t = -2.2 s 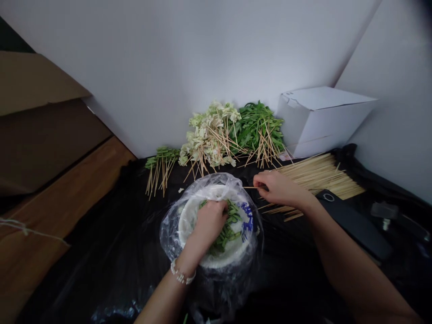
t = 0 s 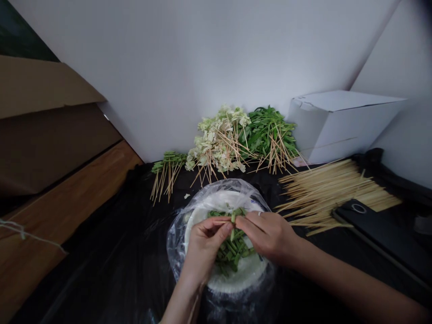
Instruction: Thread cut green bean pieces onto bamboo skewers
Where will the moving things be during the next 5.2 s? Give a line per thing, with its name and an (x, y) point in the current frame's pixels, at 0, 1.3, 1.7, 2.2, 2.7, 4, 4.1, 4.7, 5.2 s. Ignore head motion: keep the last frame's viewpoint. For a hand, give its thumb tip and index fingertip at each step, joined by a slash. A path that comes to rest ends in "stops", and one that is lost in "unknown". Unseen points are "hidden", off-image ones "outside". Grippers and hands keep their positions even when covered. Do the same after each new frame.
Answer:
bamboo skewer: (287, 224) (283, 211) (277, 213) (276, 214) (275, 215) (287, 211) (290, 211) (288, 212) (279, 214)
green bean piece: (233, 224) (230, 208) (227, 214) (226, 215) (226, 217) (233, 215) (232, 209) (231, 211) (228, 214)
green bean piece: hidden (219, 212) (209, 216) (205, 215) (205, 216) (229, 215) (229, 209) (227, 210) (225, 213)
left hand: (231, 223)/(229, 220) (224, 220)/(224, 212) (213, 220)/(212, 211) (209, 219)/(206, 215) (206, 219)/(207, 217) (215, 219)/(219, 217) (215, 220)/(223, 219) (218, 217)/(224, 215) (215, 220)/(216, 214)
right hand: (243, 225)/(237, 221) (254, 209)/(245, 206) (249, 215)/(241, 212) (249, 215)/(240, 212) (250, 218)/(240, 214) (252, 214)/(253, 218) (252, 212)/(252, 215) (252, 211)/(246, 212) (249, 216)/(242, 214)

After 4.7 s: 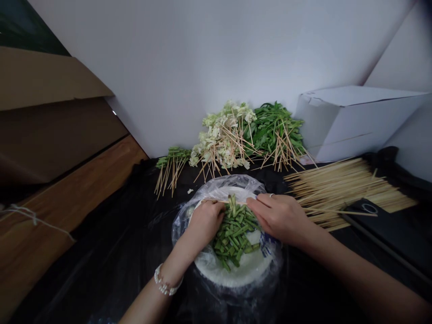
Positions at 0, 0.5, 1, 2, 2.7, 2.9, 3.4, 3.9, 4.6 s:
bamboo skewer: (294, 208) (284, 210) (282, 212) (283, 211) (283, 214) (283, 214) (290, 210) stops
green bean piece: (234, 205) (231, 208) (230, 212) (229, 213) (229, 216) (228, 217) (232, 208) (232, 205) (232, 203)
green bean piece: (230, 204) (228, 207) (226, 210) (226, 212) (225, 213) (225, 214) (228, 208) (229, 205) (228, 202)
green bean piece: hidden (216, 209) (211, 206) (211, 209) (217, 211) (221, 212) (225, 207) (226, 205) (225, 201)
left hand: (220, 212)/(227, 211) (218, 214)/(219, 208) (213, 211)/(211, 204) (211, 212)/(209, 206) (218, 215)/(214, 210) (223, 215)/(220, 211) (220, 223)/(224, 222) (239, 233)/(242, 229) (237, 232)/(243, 239)
right hand: (256, 207)/(250, 207) (253, 210)/(245, 209) (251, 212)/(244, 212) (253, 213)/(244, 213) (255, 215)/(244, 215) (254, 215)/(244, 216) (253, 210)/(249, 211) (256, 208)/(248, 208) (254, 206)/(249, 207)

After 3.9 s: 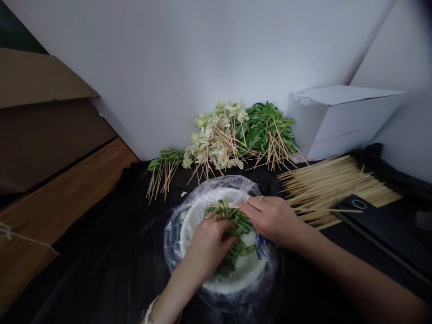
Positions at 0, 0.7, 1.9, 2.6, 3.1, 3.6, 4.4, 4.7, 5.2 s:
bamboo skewer: (287, 209) (284, 209) (277, 212) (275, 213) (275, 215) (274, 216) (279, 209) stops
green bean piece: (226, 208) (226, 206) (224, 212) (222, 217) (221, 219) (222, 220) (227, 205) (224, 211) (224, 207)
green bean piece: (223, 208) (222, 205) (220, 211) (218, 215) (217, 217) (217, 218) (224, 203) (220, 209) (221, 205)
green bean piece: (219, 208) (218, 204) (216, 210) (214, 215) (213, 217) (213, 218) (220, 202) (216, 208) (217, 204)
green bean piece: hidden hidden (201, 211) (200, 213) (205, 212) (209, 214) (216, 201) (213, 206) (214, 203)
left hand: (234, 236)/(237, 232) (232, 235)/(238, 242) (204, 215)/(201, 211) (201, 214)/(198, 210) (206, 216)/(203, 213) (211, 217)/(206, 214) (219, 225)/(216, 219) (225, 238)/(236, 243) (225, 238)/(234, 240)
right hand: (250, 210)/(242, 210) (248, 208)/(242, 209) (249, 213)/(238, 211) (249, 216)/(237, 215) (249, 217)/(237, 216) (247, 218)/(237, 219) (250, 209)/(242, 209) (247, 213)/(239, 210) (248, 210)/(240, 209)

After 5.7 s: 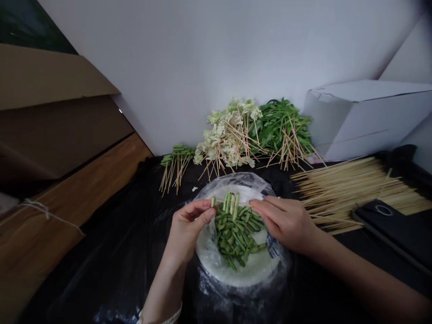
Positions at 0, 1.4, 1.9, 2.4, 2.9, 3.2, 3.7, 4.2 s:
green bean piece: (213, 202) (220, 208) (222, 202) (222, 200) (224, 196) (222, 200) (221, 204) (219, 207)
left hand: (216, 210)/(212, 204) (219, 210)/(217, 204) (223, 211)/(220, 205) (233, 240)/(243, 244) (235, 223)/(238, 222) (220, 209)/(220, 201) (216, 209)/(212, 200) (216, 208)/(215, 203)

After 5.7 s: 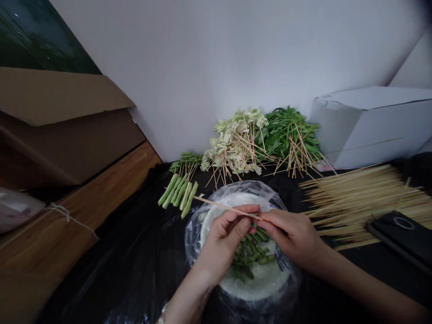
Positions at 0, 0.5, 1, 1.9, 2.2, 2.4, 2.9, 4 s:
bamboo skewer: (217, 204) (153, 169) (166, 179) (180, 169) (180, 169) (180, 169) hidden hidden
bamboo skewer: hidden hidden hidden hidden hidden (346, 195) (340, 188) (314, 191)
green bean piece: (190, 199) (130, 152) hidden hidden hidden hidden hidden hidden
green bean piece: (186, 195) (127, 150) hidden hidden hidden hidden hidden hidden
green bean piece: (180, 193) (123, 148) hidden hidden hidden hidden hidden hidden
green bean piece: (176, 191) (120, 147) hidden hidden hidden hidden hidden hidden
green bean piece: (171, 192) (117, 146) hidden hidden hidden hidden hidden hidden
green bean piece: (167, 189) (113, 145) hidden hidden hidden hidden hidden hidden
left hand: (252, 218)/(259, 212) (165, 175)/(168, 171) (172, 176)/(168, 175) unknown
right hand: (262, 224)/(256, 227) (264, 222)/(254, 205) (262, 221)/(254, 208) (310, 192)/(306, 196) (318, 207)/(308, 208) (318, 201)/(312, 204) (311, 178)/(310, 181) (295, 187)/(283, 179)

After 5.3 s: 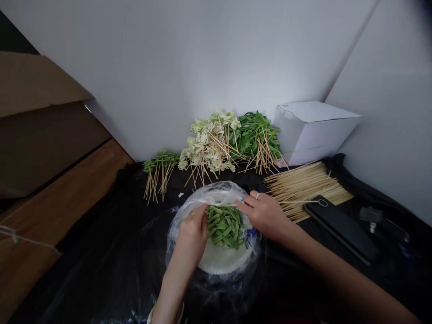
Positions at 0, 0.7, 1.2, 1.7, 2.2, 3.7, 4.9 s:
bamboo skewer: (270, 203) (285, 230) (274, 250) (272, 246) (260, 214) (263, 208) (260, 210)
green bean piece: hidden hidden (214, 217) (212, 217) (207, 212) (225, 209) (228, 213)
left hand: (203, 216)/(211, 206) (213, 214)/(218, 212) (215, 228)/(213, 221) (212, 224)/(211, 219) (209, 219)/(207, 214) (219, 242)/(224, 240) (213, 214)/(213, 211)
right hand: (244, 207)/(238, 204) (266, 228)/(252, 219) (260, 245)/(244, 235) (258, 240)/(240, 230) (240, 217)/(229, 211) (239, 209)/(238, 212) (240, 213)/(239, 215)

